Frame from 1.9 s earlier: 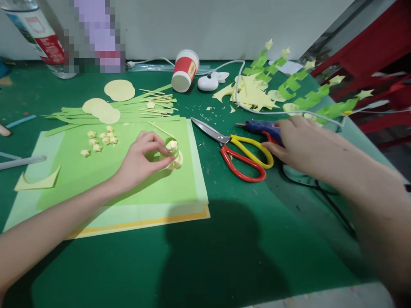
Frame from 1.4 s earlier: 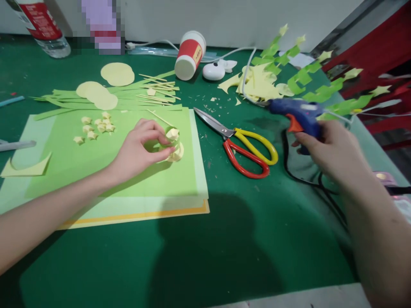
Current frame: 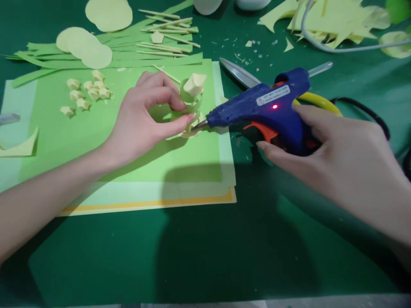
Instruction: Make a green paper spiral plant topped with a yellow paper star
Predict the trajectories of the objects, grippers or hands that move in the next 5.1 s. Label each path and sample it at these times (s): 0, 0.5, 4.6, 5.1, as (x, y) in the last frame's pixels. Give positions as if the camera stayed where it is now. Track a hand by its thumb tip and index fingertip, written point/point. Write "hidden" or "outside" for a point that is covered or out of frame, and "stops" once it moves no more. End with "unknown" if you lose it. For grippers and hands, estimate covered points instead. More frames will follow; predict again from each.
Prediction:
blue hot glue gun: (271, 108) (273, 107) hidden (286, 120)

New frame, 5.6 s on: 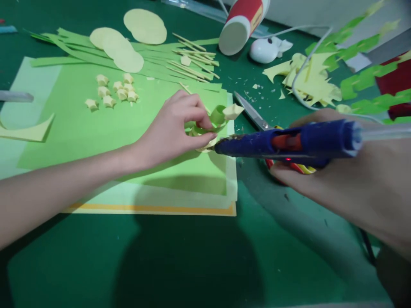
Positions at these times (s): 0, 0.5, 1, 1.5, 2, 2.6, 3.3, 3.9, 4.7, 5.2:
blue hot glue gun: (286, 145) (265, 132) (292, 130) (277, 135) (284, 154) (384, 108) (334, 129) stops
green paper spiral plant with yellow star: (215, 122) (213, 123) (210, 123) (211, 122) (212, 122) (212, 122) (214, 127) (219, 125) (212, 131) (212, 128)
left hand: (215, 135)/(205, 139) (212, 133)/(203, 136) (209, 132)/(200, 135) (209, 131)/(201, 135) (211, 132)/(201, 135) (210, 131)/(200, 135) (213, 134)/(204, 138) (216, 135)/(207, 137) (188, 152)/(194, 147) (187, 151)/(195, 152)
right hand: (275, 155)/(296, 143) (275, 150)/(281, 134) (289, 148)/(293, 148) (275, 151)/(278, 153) (294, 175)/(297, 178) (358, 122)/(347, 137) (319, 128)/(313, 124) (224, 126)/(223, 119) (219, 133)/(222, 132) (220, 130)/(224, 134)

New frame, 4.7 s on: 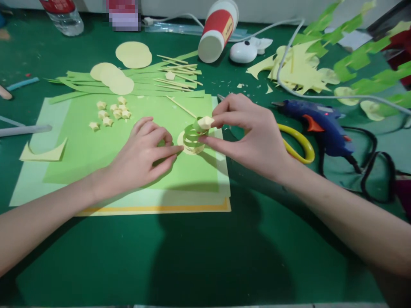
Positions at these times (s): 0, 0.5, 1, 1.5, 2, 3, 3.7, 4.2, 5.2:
blue hot glue gun: (319, 118) (319, 118) (319, 118) (319, 118) (319, 118) (319, 118) (319, 118) (319, 118) (364, 97)
left hand: (177, 157)/(185, 152) (177, 156)/(186, 156) (176, 156)/(187, 157) (176, 154)/(185, 155) (176, 153)/(185, 154) (195, 142)/(194, 134) (199, 138)/(197, 137) (198, 138)/(195, 140) (199, 140)/(195, 142)
right hand: (198, 138)/(201, 137) (200, 136)/(204, 138) (202, 134)/(203, 137) (201, 135)/(205, 138) (201, 137)/(204, 133) (199, 136)/(199, 137) (201, 133)/(201, 132) (209, 130)/(206, 123) (331, 130)/(355, 107)

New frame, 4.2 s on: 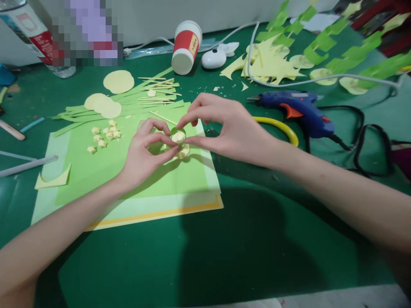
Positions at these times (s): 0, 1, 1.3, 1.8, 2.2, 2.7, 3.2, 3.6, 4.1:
blue hot glue gun: (301, 108) (329, 81) (281, 121) (254, 138) (250, 141) (250, 141) (251, 140) (252, 141) hidden
right hand: (183, 140)/(181, 134) (306, 116)/(323, 91) (257, 156)/(275, 136) (231, 165)/(255, 153) (232, 164)/(262, 159) (235, 164)/(265, 163) (234, 165)/(267, 164) (231, 165)/(263, 161) unknown

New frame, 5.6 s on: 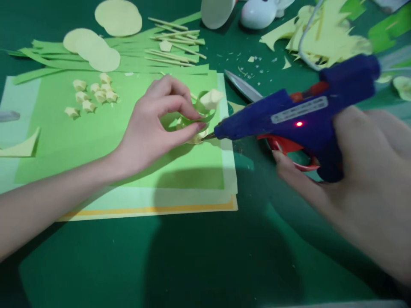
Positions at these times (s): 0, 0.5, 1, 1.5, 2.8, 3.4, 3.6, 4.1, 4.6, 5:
blue hot glue gun: (298, 117) (299, 95) (380, 89) (379, 87) (365, 97) stops
left hand: (203, 125)/(198, 131) (199, 123)/(197, 128) (197, 120)/(193, 124) (198, 122)/(196, 124) (199, 127)/(197, 126) (198, 128)/(195, 129) (200, 129)/(195, 129) (189, 122)/(178, 116) (233, 169)/(190, 146) (228, 161)/(198, 165)
right hand: (276, 158)/(297, 125) (297, 152)/(304, 98) (328, 131)/(329, 133) (341, 98)/(351, 118) (203, 110)/(200, 116) (205, 110)/(203, 118) (205, 109)/(202, 117) (209, 105)/(207, 111) unknown

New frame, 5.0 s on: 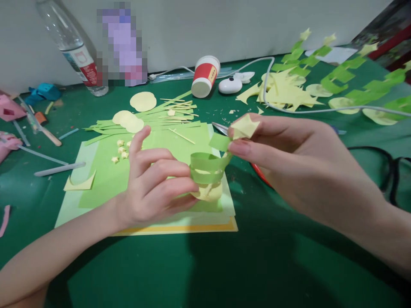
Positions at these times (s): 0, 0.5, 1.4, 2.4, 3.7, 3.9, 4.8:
green paper spiral plant with yellow star: (213, 166) (209, 161) (197, 160) stops
left hand: (206, 189)/(188, 191) (195, 184)/(186, 185) (179, 180)/(188, 172) stops
right hand: (224, 146)/(228, 155) (223, 150)/(232, 154) (203, 157)/(201, 160) stops

